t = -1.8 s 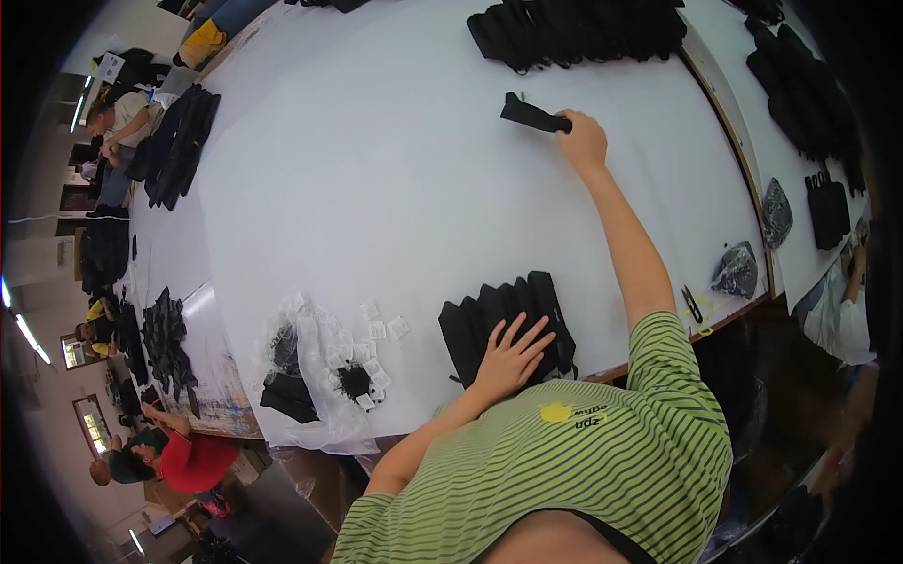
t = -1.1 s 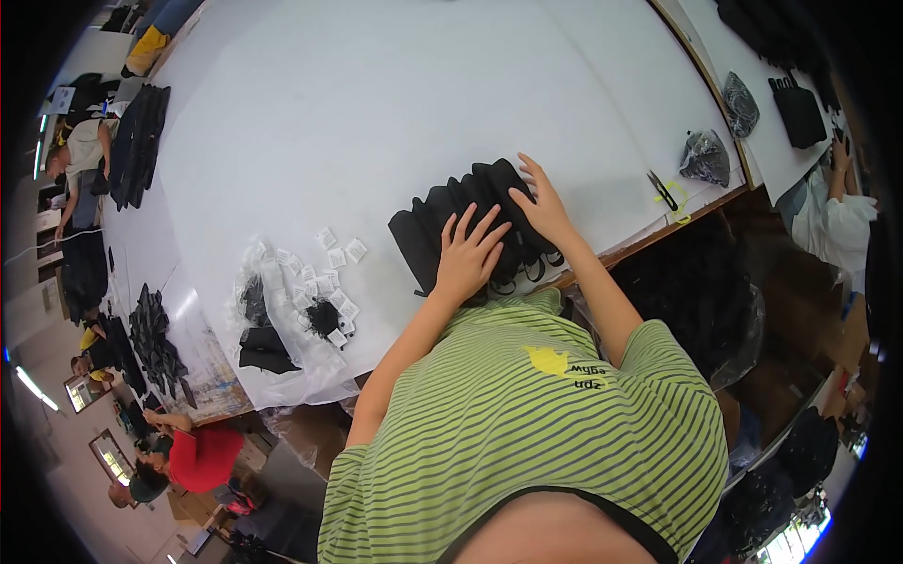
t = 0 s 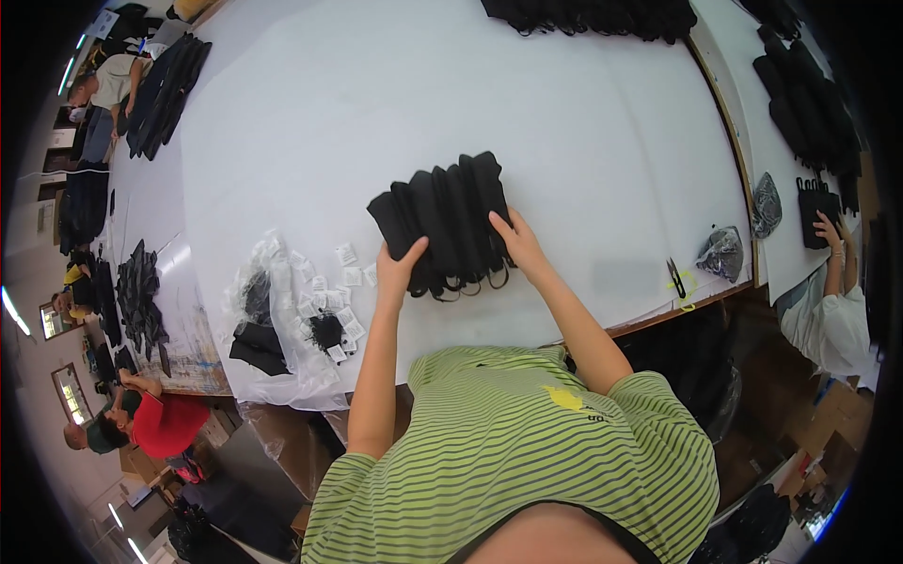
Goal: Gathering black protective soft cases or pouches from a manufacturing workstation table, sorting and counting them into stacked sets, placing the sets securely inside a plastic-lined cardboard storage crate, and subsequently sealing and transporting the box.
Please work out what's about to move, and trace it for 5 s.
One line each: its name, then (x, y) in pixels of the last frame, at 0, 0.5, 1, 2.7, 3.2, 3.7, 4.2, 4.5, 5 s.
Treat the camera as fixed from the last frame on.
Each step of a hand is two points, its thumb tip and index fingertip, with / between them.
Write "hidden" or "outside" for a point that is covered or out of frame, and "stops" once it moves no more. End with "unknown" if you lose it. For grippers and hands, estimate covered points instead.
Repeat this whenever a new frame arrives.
row of black pouches: (442, 226) (429, 182) stops
black pouch: (490, 197) (479, 168) hidden (471, 158) stops
black pouch: hidden hidden hidden (569, 162) (541, 203) (536, 214) (577, 166) (511, 161) (508, 162)
black pouch: hidden hidden hidden (629, 155) (595, 170) (545, 192) (545, 192) (545, 192) (548, 176)
black pouch: hidden hidden hidden (627, 200) (598, 237) stops
left hand: (425, 239)/(408, 235) (421, 189)/(363, 173) (552, 107)/(549, 81) (556, 229)/(559, 200) (511, 257)/(513, 245) (478, 288)/(481, 280) (523, 189)/(530, 174) (495, 179)/(499, 159) (514, 183)/(512, 164)
right hand: (492, 212)/(489, 205) (495, 179)/(494, 170) (641, 49)/(633, 46) (651, 113)/(646, 110) (568, 221)/(569, 196) (540, 220)/(567, 188) (586, 169)/(576, 163) (526, 158)/(525, 153) (525, 188)/(558, 155)

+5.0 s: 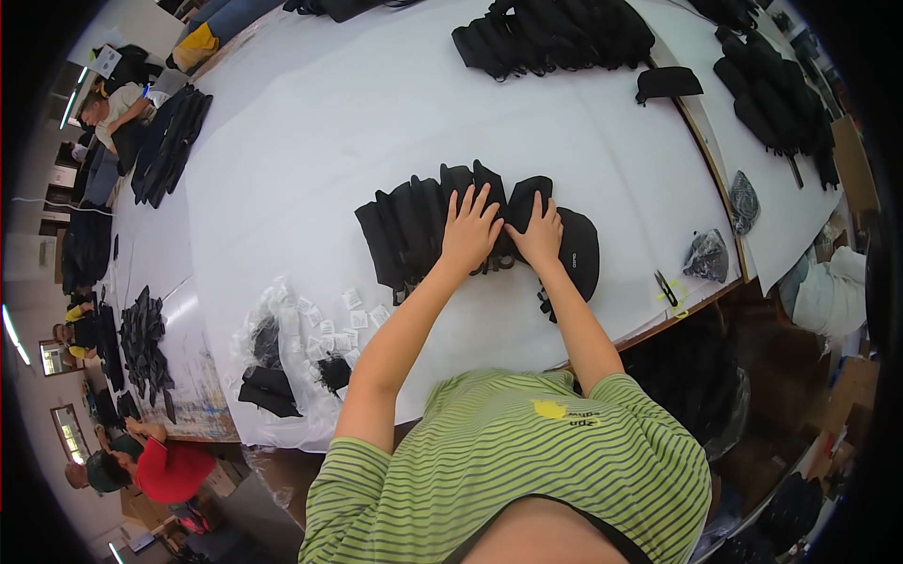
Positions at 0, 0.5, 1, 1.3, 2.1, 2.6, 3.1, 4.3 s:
row of black pouches: (415, 228) (415, 228) (415, 228) (415, 228) (415, 228) (415, 228) (440, 225) (458, 241)
black pouch: (528, 207) (544, 191) (517, 207) (528, 203) (498, 174) (498, 174) (494, 201) (488, 241)
black pouch: (578, 251) (578, 251) (578, 251) (589, 253) (525, 196) (522, 188) (507, 201) (490, 254)
left hand: (501, 221)/(498, 204) (509, 242)/(499, 225) (513, 230)/(519, 210) (523, 252)/(538, 225) (516, 226)/(508, 193) (536, 215)/(508, 184) (467, 218)/(441, 195) (440, 252)/(433, 234)
right hand: (512, 226)/(540, 191) (550, 183)/(559, 164) (550, 224)/(561, 195) (591, 257)/(610, 242) (532, 193)/(529, 183) (534, 191)/(525, 195) (526, 186)/(517, 195) (503, 235)/(511, 229)

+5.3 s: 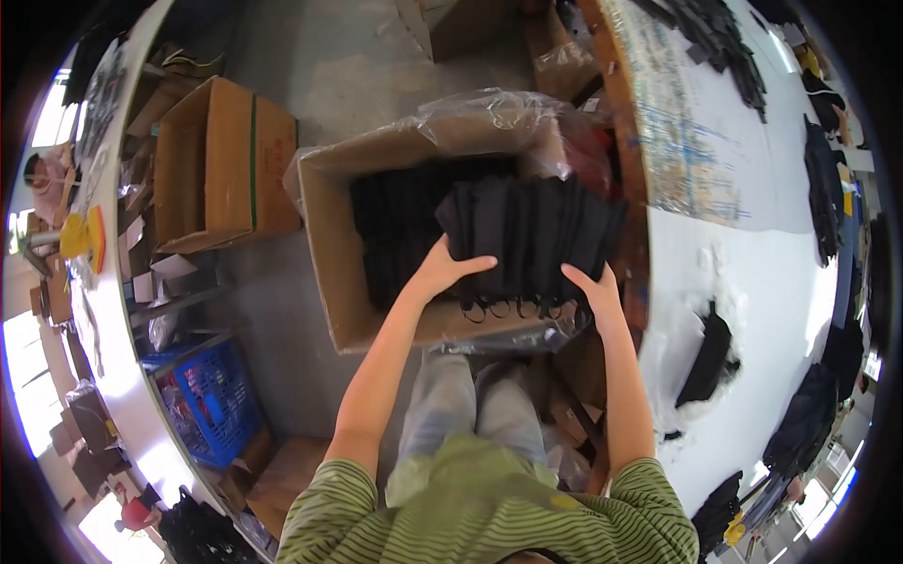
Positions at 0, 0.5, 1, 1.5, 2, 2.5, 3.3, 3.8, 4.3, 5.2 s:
row of black pouches: (528, 240) (484, 177) (481, 185) (481, 185) (481, 185) (481, 185) (481, 185) (481, 185) (481, 185) hidden
clear plastic liner bag: (444, 197) (444, 197) (444, 197) (444, 197) (452, 250) (456, 269) (442, 241) (430, 238) (435, 231) (432, 232)
left hand: (498, 264)/(477, 231) (468, 179)/(456, 171) (473, 182)/(470, 164) (435, 222)/(421, 205) (322, 326)/(332, 327) (338, 333)/(336, 326) (504, 240)/(496, 218) (272, 188)/(282, 196) (251, 149)/(254, 147) (313, 154)/(299, 150)
right hand: (568, 267)/(579, 251) (505, 173)/(509, 172) (494, 175)/(501, 156) (515, 214)/(515, 199) (598, 260)/(590, 265) (494, 268)/(496, 257) (474, 224)/(481, 206) (436, 252)/(439, 251) (461, 239)/(463, 240) (526, 174)/(553, 161)

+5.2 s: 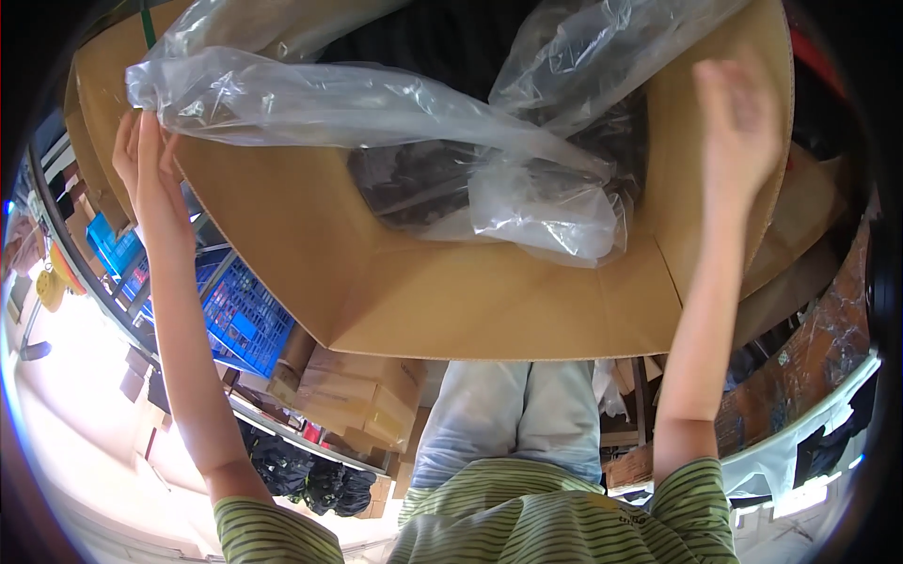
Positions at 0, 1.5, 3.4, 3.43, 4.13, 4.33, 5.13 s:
clear plastic liner bag: (466, 134) (490, 154) hidden hidden hidden hidden hidden
left hand: (148, 115)/(146, 102) (418, 173)/(429, 189) unknown
right hand: (685, 70)/(734, 59) (600, 200)/(604, 216) unknown

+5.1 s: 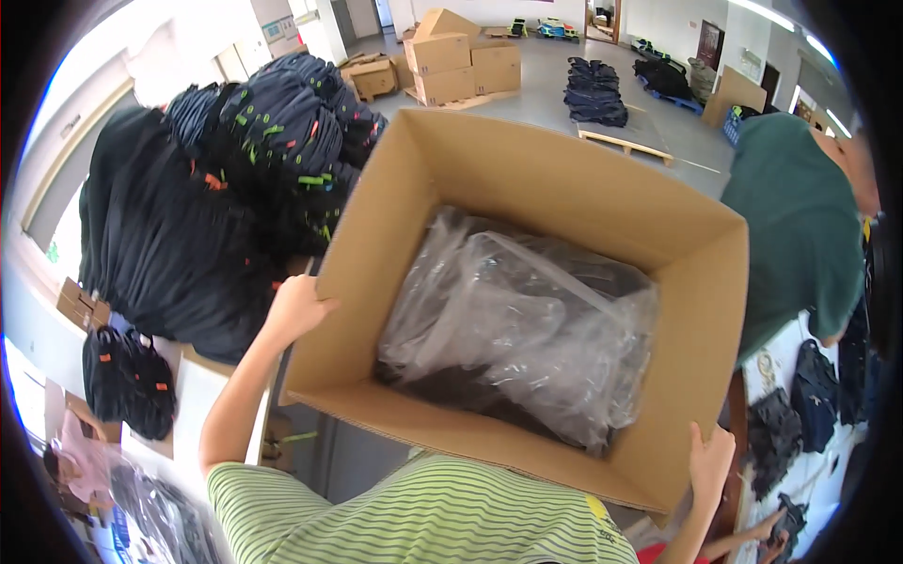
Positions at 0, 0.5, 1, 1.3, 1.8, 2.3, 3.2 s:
open cardboard box: (519, 313) (554, 132) (569, 86) (583, 85) (555, 70) (524, 70) (493, 66)
clear plastic liner bag: (519, 331) (556, 119) (563, 72) (580, 75) (553, 65) (525, 70) (496, 68)
left hand: (336, 303)/(322, 299) (440, 156)/(429, 156) (513, 101)/(507, 102) (527, 103)/(522, 104) (506, 96)/(501, 98) (483, 82)/(480, 83) (447, 108)/(448, 111)
right hand: (696, 429)/(701, 425) (686, 243)/(692, 248) (661, 187)/(667, 197) (656, 157)/(661, 163) (618, 111)/(622, 116) (565, 93)/(569, 96) (462, 77)/(459, 79)

